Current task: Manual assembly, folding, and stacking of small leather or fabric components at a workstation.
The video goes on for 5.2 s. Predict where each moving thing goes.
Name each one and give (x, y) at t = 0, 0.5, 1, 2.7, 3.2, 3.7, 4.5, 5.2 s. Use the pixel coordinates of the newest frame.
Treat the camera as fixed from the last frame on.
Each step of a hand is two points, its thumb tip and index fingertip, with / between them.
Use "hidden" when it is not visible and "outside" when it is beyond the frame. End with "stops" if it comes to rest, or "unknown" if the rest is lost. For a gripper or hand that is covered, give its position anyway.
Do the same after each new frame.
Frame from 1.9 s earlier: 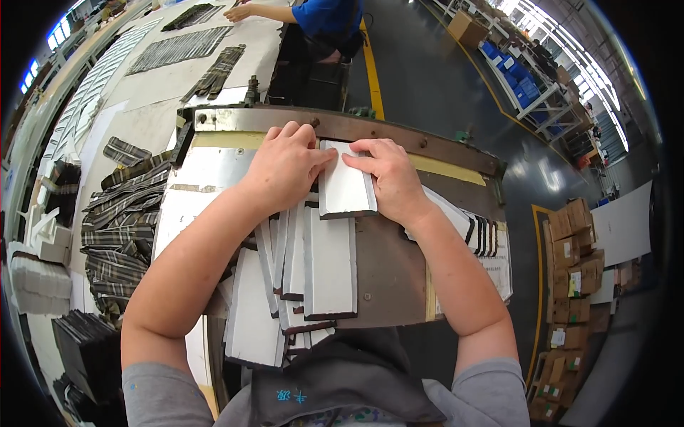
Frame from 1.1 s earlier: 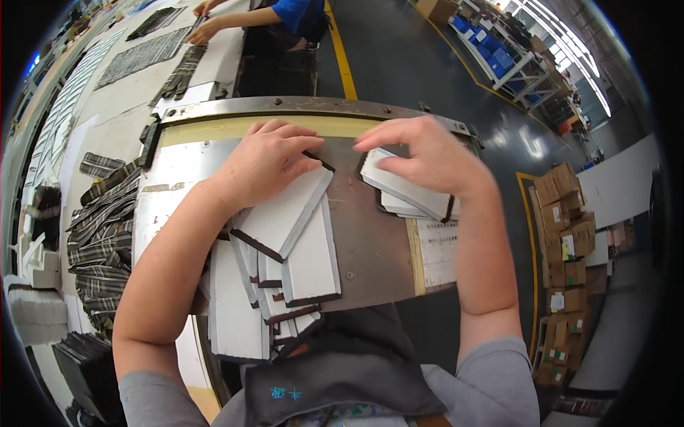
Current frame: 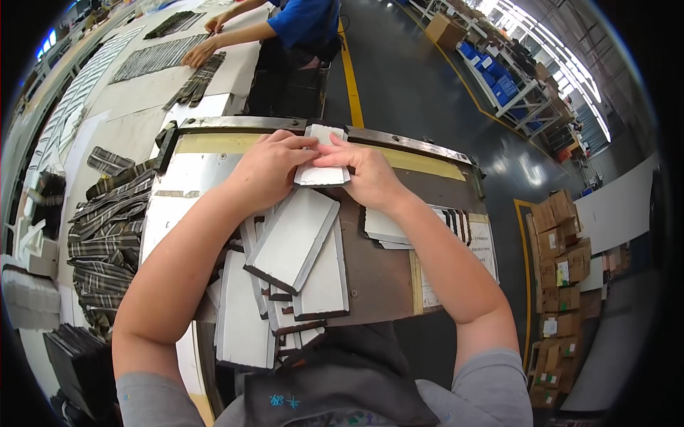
white-lined dark fabric cuff: (324, 158) (324, 154) (326, 169) (348, 119) (330, 160) (330, 167) (333, 174) (324, 178)
left hand: (294, 167)/(315, 155) (291, 172)/(312, 166) (288, 166)/(315, 156) (305, 135)/(307, 116) (293, 178)/(321, 161) (294, 165)/(315, 150) (297, 169)/(316, 159) (290, 170)/(313, 161)
right hand: (330, 175)/(315, 161) (333, 181)/(325, 159) (341, 182)/(326, 157) (363, 144)/(368, 143) (334, 186)/(326, 152) (346, 190)/(329, 158) (338, 184)/(327, 163) (346, 173)/(337, 153)

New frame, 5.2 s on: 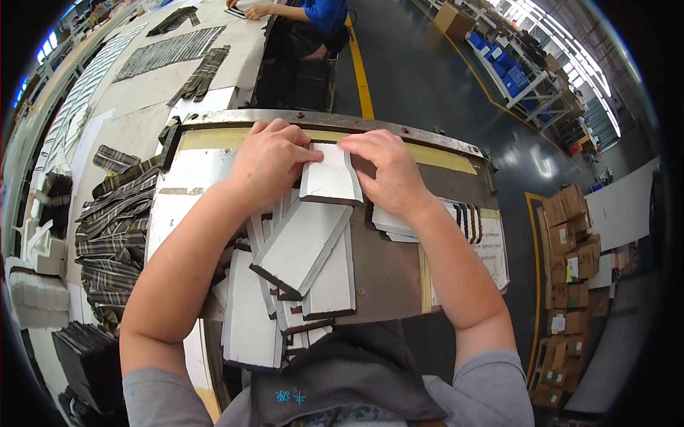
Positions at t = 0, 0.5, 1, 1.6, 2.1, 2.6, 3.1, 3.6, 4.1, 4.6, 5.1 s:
white-lined dark fabric cuff: (330, 174) (291, 253) stops
white-lined dark fabric cuff: (395, 222) (395, 222) (402, 211) (471, 62) (334, 164) (342, 171) (342, 168) (341, 176) (349, 164) (337, 147) (335, 164)
left hand: (296, 165)/(319, 155) (314, 157)/(320, 149) (323, 182)/(323, 180) (347, 226)/(360, 212) (301, 168)/(323, 150) (305, 171)/(325, 154) (305, 164)/(327, 146) (307, 170)/(329, 156) (317, 161)/(330, 150) (307, 170)/(336, 154) (302, 163)/(327, 149)
right hand: (353, 167)/(344, 147) (415, 236)/(393, 197) (417, 212)/(403, 189) (444, 71)/(437, 65) (342, 179)/(327, 159) (351, 178)/(337, 148) (354, 176)/(340, 150) (351, 180)/(338, 158) (358, 160)/(360, 147) (339, 185)/(333, 168) (347, 179)/(333, 150)

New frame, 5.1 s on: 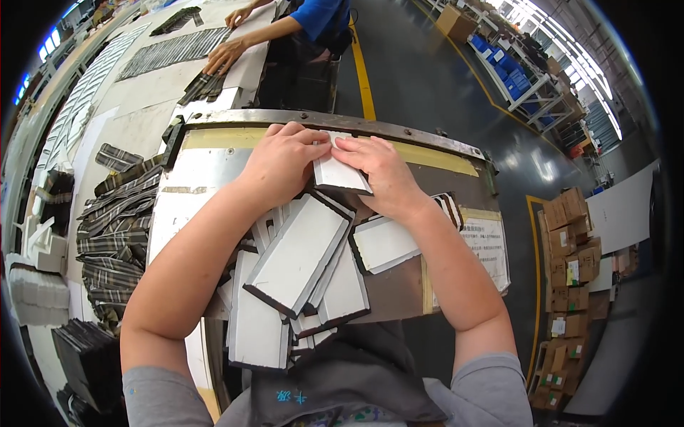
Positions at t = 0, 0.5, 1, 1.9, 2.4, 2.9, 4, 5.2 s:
white-lined dark fabric cuff: (340, 165) (343, 162) (342, 169) (315, 245) (321, 241) stops
white-lined dark fabric cuff: (390, 242) (390, 242) (390, 242) (390, 242) (391, 204) (417, 161) (346, 172) (343, 173)
left hand: (306, 164)/(331, 150) (306, 167)/(331, 148) (306, 167)/(331, 153) (339, 204)/(354, 196) (335, 211)/(342, 196) (350, 226)/(370, 210) (308, 165)/(331, 152) (310, 173)/(329, 159)
right hand: (351, 181)/(337, 151) (355, 176)/(341, 148) (350, 176)/(340, 154) (424, 239)/(397, 208) (425, 205)/(402, 176) (420, 176)/(414, 182) (355, 180)/(340, 156) (362, 167)/(355, 153)

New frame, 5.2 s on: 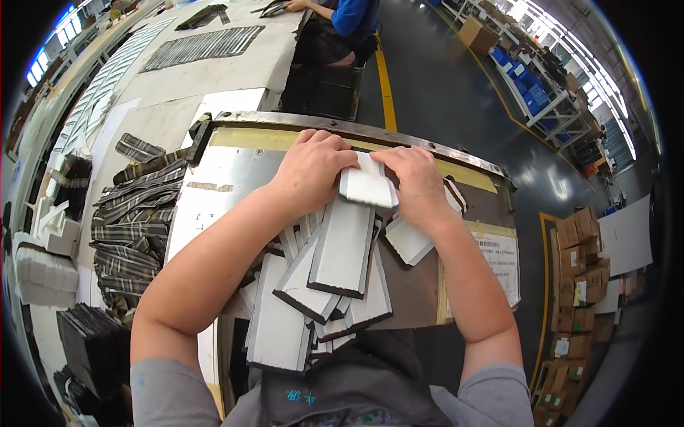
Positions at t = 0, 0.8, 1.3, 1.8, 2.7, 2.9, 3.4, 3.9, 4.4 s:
white-lined dark fabric cuff: (367, 181) (365, 166) (366, 174) (366, 178) (371, 191) (354, 253) (348, 260) stops
white-lined fabric cuff with brown edge: (417, 232) (417, 232) (417, 232) (417, 232) (417, 232) (417, 232) (421, 233) (419, 200) (539, 131)
left hand: (333, 179)/(352, 167) (331, 184)/(363, 170) (332, 173)/(355, 159) (331, 176)/(355, 161) (339, 175)/(364, 170) (330, 204)/(365, 214) (361, 234)/(363, 231) (368, 235)/(392, 223) (373, 244)/(391, 238)
right hand: (384, 177)/(377, 162) (371, 187)/(362, 152) (376, 190)/(363, 162) (374, 189)/(364, 162) (409, 186)/(405, 154) (442, 234)/(418, 200) (434, 241)/(416, 212) (422, 210)/(417, 199) (529, 119)/(517, 130)

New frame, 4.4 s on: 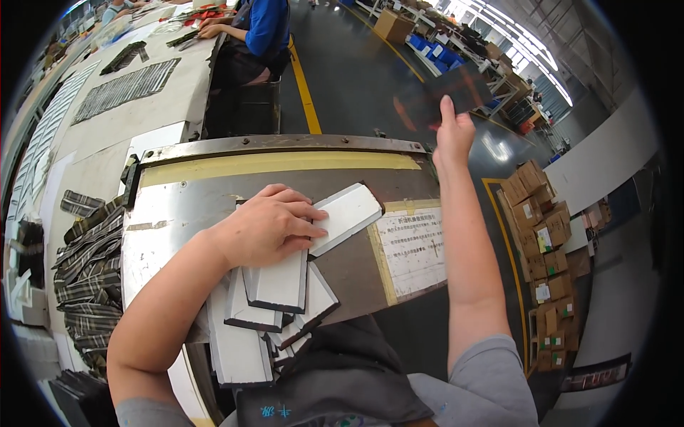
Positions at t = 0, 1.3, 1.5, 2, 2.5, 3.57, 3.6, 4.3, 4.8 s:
white-lined fabric cuff with brown edge: (444, 98) (276, 187) (277, 187) (282, 201) (288, 196) (272, 169) (269, 170) (271, 186) (274, 186)
left hand: (303, 246)/(320, 236) (252, 190)/(266, 174) (248, 190)/(265, 174) (261, 198)/(271, 183) (253, 189)/(274, 170) (272, 189)/(287, 176) (271, 189)/(286, 176) (268, 212)/(277, 178) (265, 207)/(272, 169)
right hand: (433, 90)/(424, 104) (299, 192)/(276, 168) (297, 191)/(276, 169) (290, 192)/(278, 172) (296, 178)/(289, 165) (292, 183)/(279, 157) (292, 183)/(278, 157) (293, 195)/(280, 173) (295, 199)/(277, 169)

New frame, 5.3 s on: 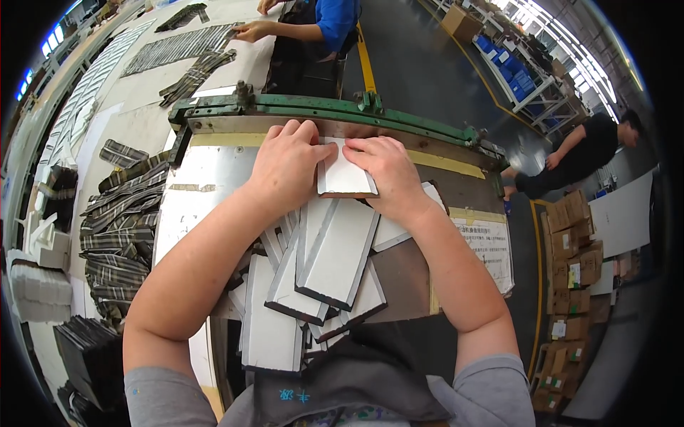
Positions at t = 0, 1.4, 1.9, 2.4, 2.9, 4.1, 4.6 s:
white-lined fabric cuff with brown edge: (345, 170) (327, 262) stops
white-lined dark fabric cuff: (402, 224) (422, 195) (436, 125) (357, 174) (350, 173) (383, 118) (348, 157)
left hand: (320, 176)/(332, 151) (342, 217)/(352, 222) (339, 195)/(355, 181) (321, 168)/(339, 147) (313, 164)/(334, 145) (320, 134)/(316, 104) (326, 170)/(348, 159)
right hand: (353, 185)/(345, 153) (444, 210)/(425, 178) (419, 139)/(408, 121) (365, 174)/(352, 153) (361, 175)/(350, 150) (388, 141)/(393, 136) (353, 182)/(347, 159)

